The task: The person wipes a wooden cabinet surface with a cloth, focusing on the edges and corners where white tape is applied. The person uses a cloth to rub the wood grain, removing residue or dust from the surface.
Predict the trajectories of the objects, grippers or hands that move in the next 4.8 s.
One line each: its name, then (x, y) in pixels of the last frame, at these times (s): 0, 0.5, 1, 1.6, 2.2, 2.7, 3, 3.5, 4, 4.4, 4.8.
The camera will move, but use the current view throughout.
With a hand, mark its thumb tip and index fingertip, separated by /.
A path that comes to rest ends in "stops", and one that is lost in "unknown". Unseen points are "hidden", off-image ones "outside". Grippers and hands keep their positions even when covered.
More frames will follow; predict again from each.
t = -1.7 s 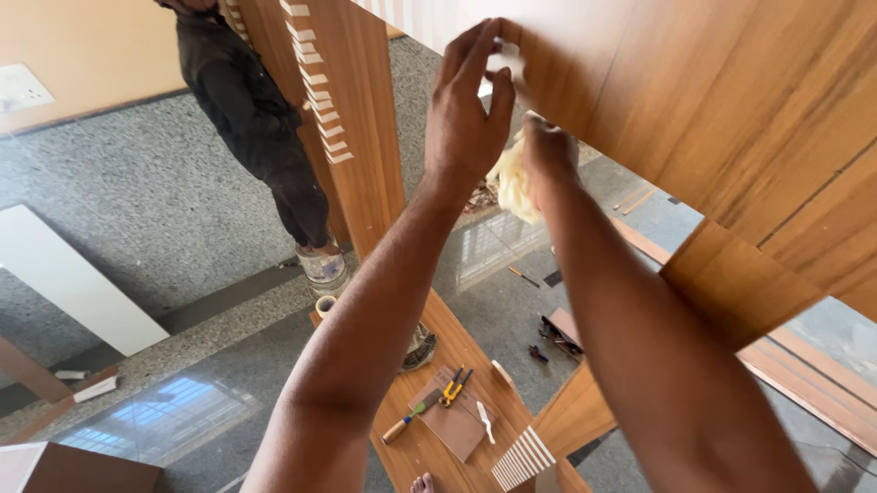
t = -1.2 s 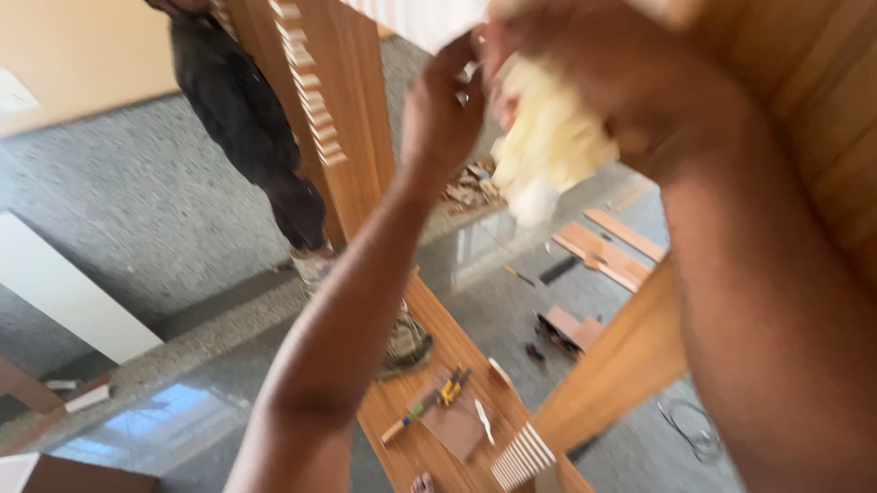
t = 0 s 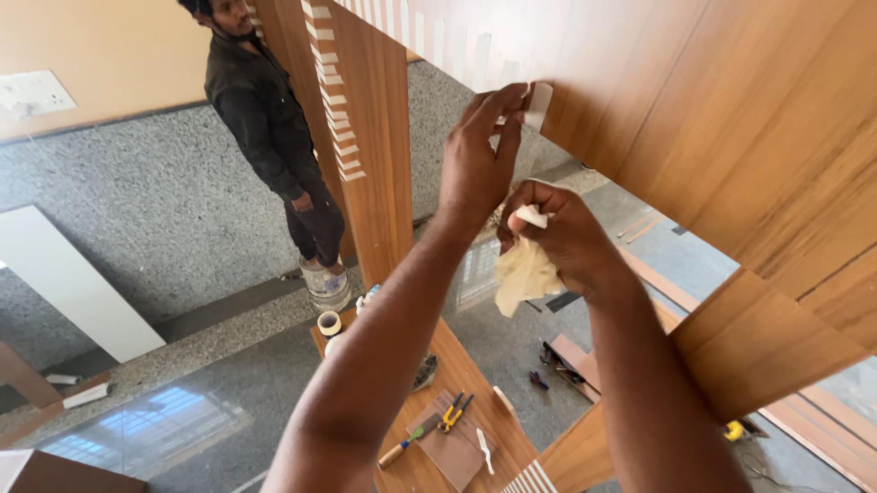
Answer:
crumpled wad of masking tape: (525, 271) (533, 246) (522, 240) (548, 193) (508, 221) (557, 197) (576, 220) (527, 228) (594, 216) (532, 231) (508, 211)
left hand: (519, 114)/(523, 90) (526, 109)/(536, 107) (523, 101)/(521, 101) (494, 94)/(500, 77) (507, 90)/(507, 91) (500, 85)/(503, 72) (516, 94)/(528, 85) (509, 151)/(516, 150) (486, 76)/(491, 67) (501, 69)/(500, 66) (491, 175)/(491, 163)
right hand: (504, 210)/(511, 217) (558, 170)/(542, 202) (529, 162)/(516, 161) (584, 138)/(577, 136) (520, 168)/(518, 161) (580, 149)/(587, 143) (612, 169)/(599, 179) (534, 154)/(519, 158) (634, 162)/(628, 159) (553, 183)/(538, 185) (523, 144)/(503, 146)

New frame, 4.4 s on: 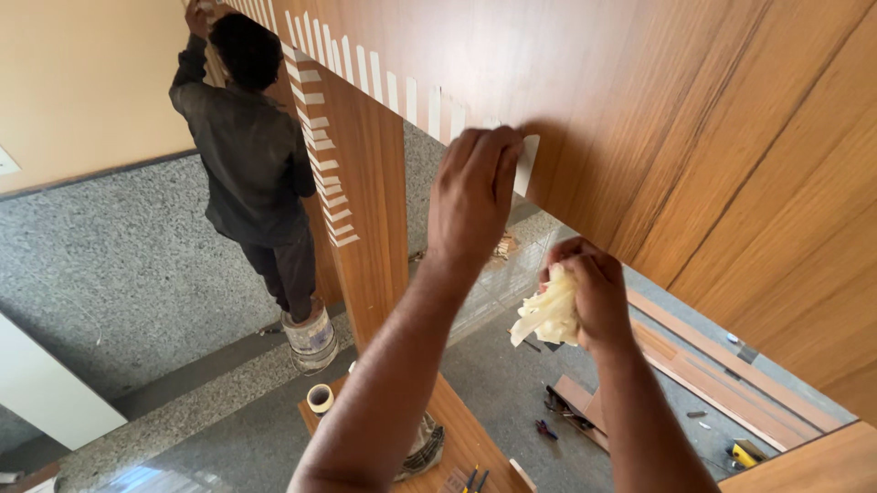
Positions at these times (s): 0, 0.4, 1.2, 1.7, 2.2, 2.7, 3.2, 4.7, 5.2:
crumpled wad of masking tape: (550, 308) (525, 291) (537, 307) (541, 265) (551, 282) (527, 290) (518, 252) hidden (525, 217)
left hand: (519, 148)/(517, 144) (508, 256)/(508, 243) (517, 143)/(517, 139) (506, 175)/(512, 178) (496, 135)/(496, 123) (503, 138)/(496, 140) (489, 210)/(498, 202) (486, 206)/(475, 185) (444, 116)/(440, 94)
right hand: (569, 256)/(554, 259) (539, 220)/(515, 219) (556, 222)/(543, 265) (549, 204)/(550, 196) (566, 227)/(570, 215) (527, 238)/(514, 215) (526, 192)/(522, 185) unknown

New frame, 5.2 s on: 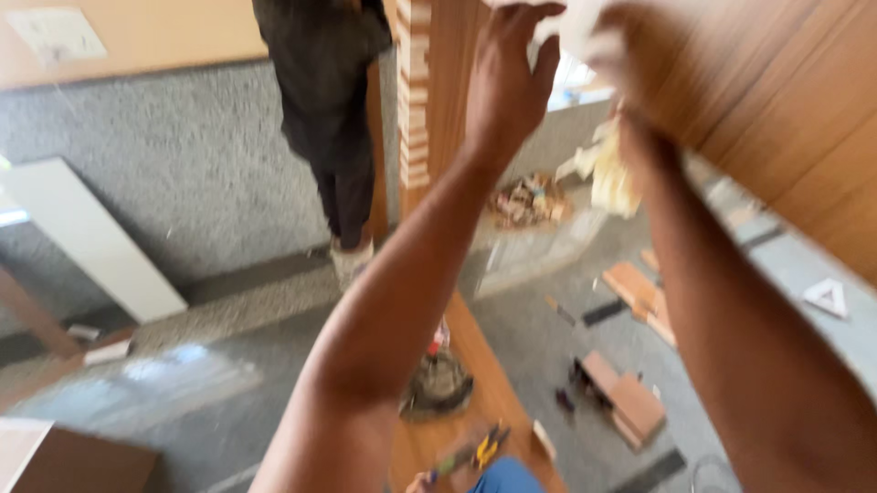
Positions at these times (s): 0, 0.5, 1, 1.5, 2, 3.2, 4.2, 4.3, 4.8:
crumpled wad of masking tape: (608, 171) (571, 185) (589, 174) (594, 215) (560, 170) (557, 166) (633, 203) (623, 211) (549, 166)
left hand: (556, 31)/(558, 1) (589, 27)/(598, 20) (564, 109)/(575, 99) (554, 31)/(563, 16) (571, 84)/(561, 79) (579, 32)/(582, 24) (543, 6)/outside (540, 17)/(549, 6) (515, 105)/(523, 92)
right hand: (617, 94)/(608, 99) (580, 125)/(567, 120) (617, 106)/(604, 102) (620, 173)/(614, 165) (607, 134)/(569, 137) (586, 107)/(572, 123) (671, 142)/(692, 129) (660, 154)/(659, 154) (579, 127)/(562, 108)

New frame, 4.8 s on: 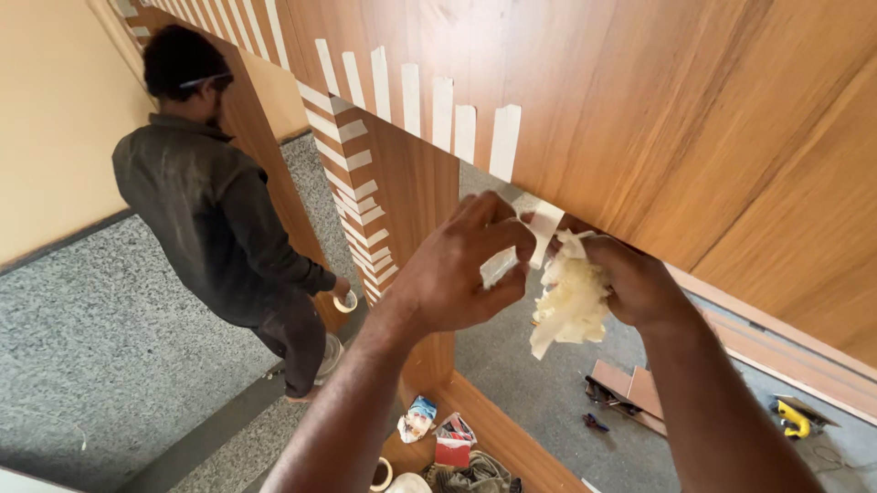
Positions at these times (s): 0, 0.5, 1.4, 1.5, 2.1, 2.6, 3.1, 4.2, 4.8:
crumpled wad of masking tape: (570, 299) (596, 281) (563, 272) (566, 265) (544, 292) (581, 260) (549, 297) (530, 279) (506, 253)
left hand: (523, 264)/(528, 246) (501, 137)/(510, 120) (520, 206)/(527, 188) (524, 162)/(524, 132) (532, 145)/(535, 131) (529, 147)/(523, 116) (526, 111)/(512, 91) (498, 110)/(496, 97) (461, 209)/(465, 204)
right hand: (587, 244)/(558, 226) (616, 222)/(619, 213) (576, 195)/(572, 190) (594, 181)/(592, 175) (563, 245)/(561, 243) (623, 189)/(626, 178) (561, 236)/(548, 216) (549, 219)/(529, 209) (503, 201)/(497, 189)

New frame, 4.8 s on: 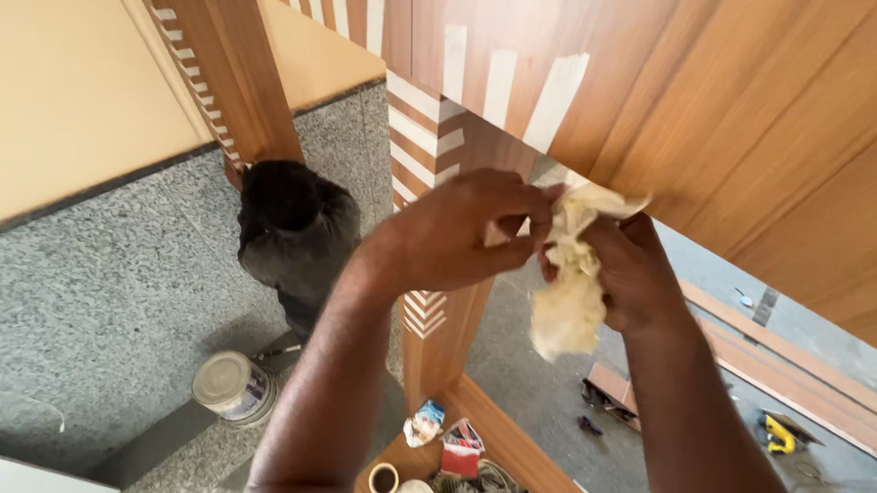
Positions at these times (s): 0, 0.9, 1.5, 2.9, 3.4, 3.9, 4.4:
crumpled wad of masking tape: (571, 281) (542, 265) (572, 240) (535, 252) (499, 236) (508, 230) (507, 226)
left hand: (534, 233)/(538, 228) (542, 90)/(558, 72) (505, 72)/(505, 52) (464, 57)/(466, 48) (470, 57)/(460, 51) (454, 216)/(453, 202) (465, 146)/(457, 133)
right hand: (575, 223)/(562, 205) (547, 191)/(520, 177) (592, 189)/(595, 172) (530, 213)/(519, 194) (490, 188)/(472, 177) (503, 172)/(478, 167) (501, 179)/(492, 165)

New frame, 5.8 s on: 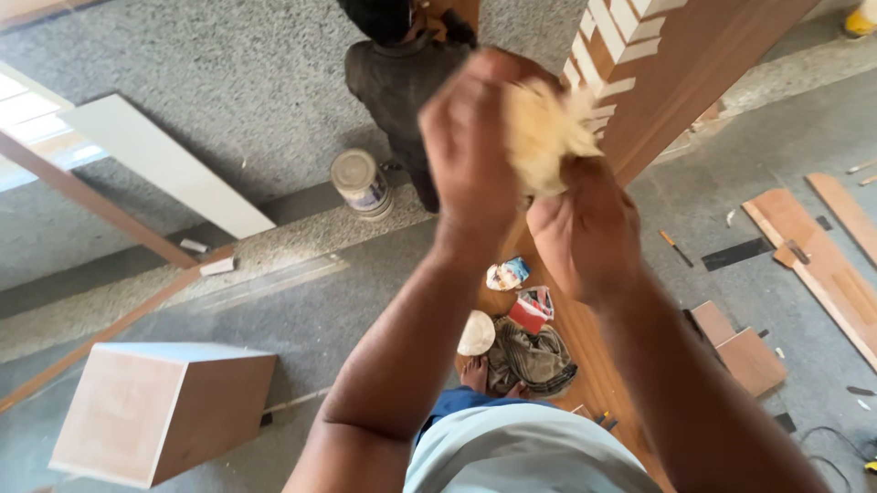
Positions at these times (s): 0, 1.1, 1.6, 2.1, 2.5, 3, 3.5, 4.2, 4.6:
crumpled wad of masking tape: (545, 134) (486, 315) (552, 281) (618, 117) (778, 8) outside outside outside outside
left hand: (512, 75)/(478, 47) (444, 251)/(481, 262) (538, 210)/(560, 238) (577, 36)/(616, 14) outside outside outside outside outside
right hand: (568, 160)/(535, 122) (743, 241)/(712, 254) (780, 273)/(732, 275) (644, 81)/(635, 60) outside outside outside outside outside

